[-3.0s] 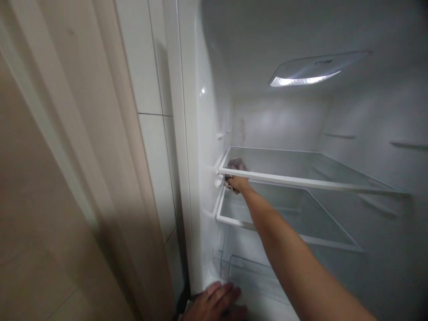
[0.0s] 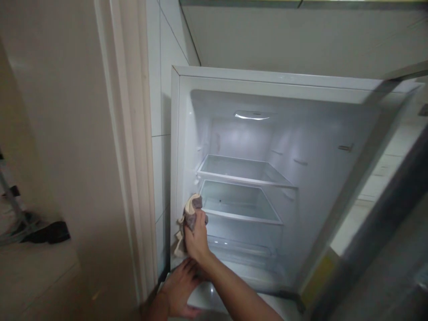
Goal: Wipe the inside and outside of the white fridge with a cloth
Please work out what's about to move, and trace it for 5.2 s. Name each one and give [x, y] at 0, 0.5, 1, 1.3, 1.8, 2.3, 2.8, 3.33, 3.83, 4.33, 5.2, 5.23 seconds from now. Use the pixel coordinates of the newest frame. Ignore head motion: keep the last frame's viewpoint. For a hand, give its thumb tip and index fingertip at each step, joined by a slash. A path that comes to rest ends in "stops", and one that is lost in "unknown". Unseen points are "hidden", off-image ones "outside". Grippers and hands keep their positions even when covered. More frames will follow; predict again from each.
gray and beige patterned cloth: [188, 220] [198, 201] [205, 188] [210, 209] [254, 198] [208, 196] [249, 213] [250, 195] [218, 201] [255, 212] [232, 184] [231, 183]
left hand: [194, 320]/[208, 275] [198, 282]/[211, 273] [198, 288]/[210, 273] [196, 317]/[210, 270] [195, 317]/[210, 271] [194, 317]/[209, 271] [197, 304]/[210, 271] [197, 317]/[209, 272] [195, 312]/[209, 271] [196, 303]/[209, 271] [197, 275]/[210, 272] [198, 276]/[210, 272]

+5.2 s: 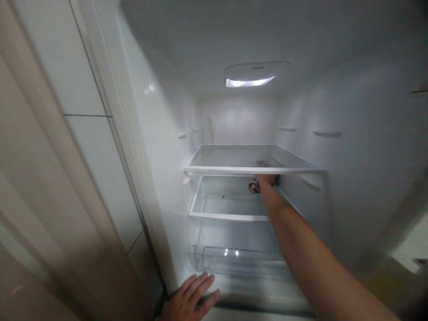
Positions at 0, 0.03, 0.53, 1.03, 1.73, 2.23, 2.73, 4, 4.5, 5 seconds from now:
gray and beige patterned cloth: [234, 176] [233, 175] [220, 162] [238, 173] [271, 193] [248, 182] [209, 203] [211, 191] [249, 197] [300, 204]
left hand: [203, 298]/[219, 292] [204, 299]/[219, 292] [212, 303]/[214, 288] [205, 309]/[219, 292] outside/[218, 293] [204, 309]/[220, 291] outside/[218, 291] outside/[218, 292] outside/[220, 298] outside/[220, 300]

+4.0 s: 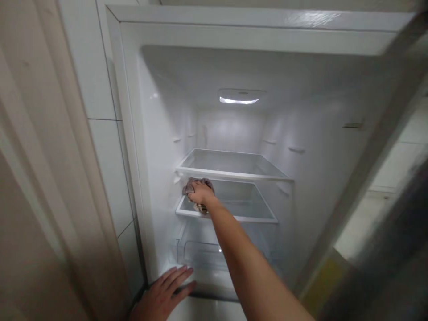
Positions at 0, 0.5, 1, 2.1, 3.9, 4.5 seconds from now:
gray and beige patterned cloth: [199, 193] [232, 199] [274, 208] [260, 190] [239, 183] [193, 199]

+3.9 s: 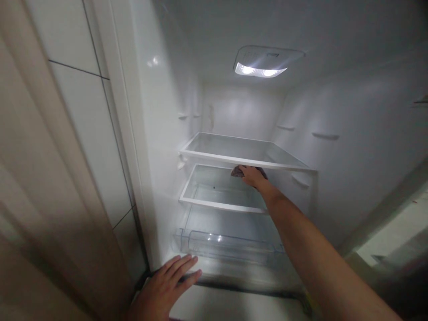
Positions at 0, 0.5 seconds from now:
gray and beige patterned cloth: [246, 172] [198, 186]
left hand: outside/[202, 274] [182, 318]/[200, 272]
right hand: [243, 176]/[237, 170] [193, 196]/[188, 186]

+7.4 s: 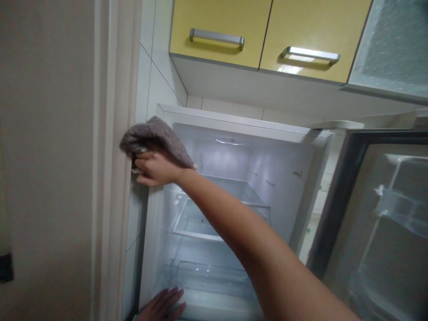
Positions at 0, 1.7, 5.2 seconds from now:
gray and beige patterned cloth: [156, 142] outside [386, 102]
left hand: [164, 318]/[185, 307] outside unknown
right hand: [135, 178]/[145, 173] outside [365, 91]/[362, 91]

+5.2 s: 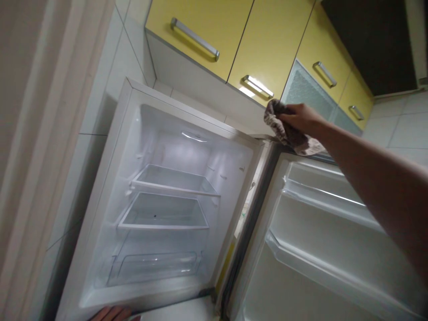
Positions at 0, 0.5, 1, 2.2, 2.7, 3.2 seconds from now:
gray and beige patterned cloth: [288, 130] [235, 132] [179, 110] [144, 96] [134, 119] [124, 143]
right hand: [280, 121]/[280, 121] [232, 118]/[234, 124] [150, 79]/[162, 93] [88, 120]/[99, 118] [84, 153]/[80, 141] [78, 177]/[67, 161]

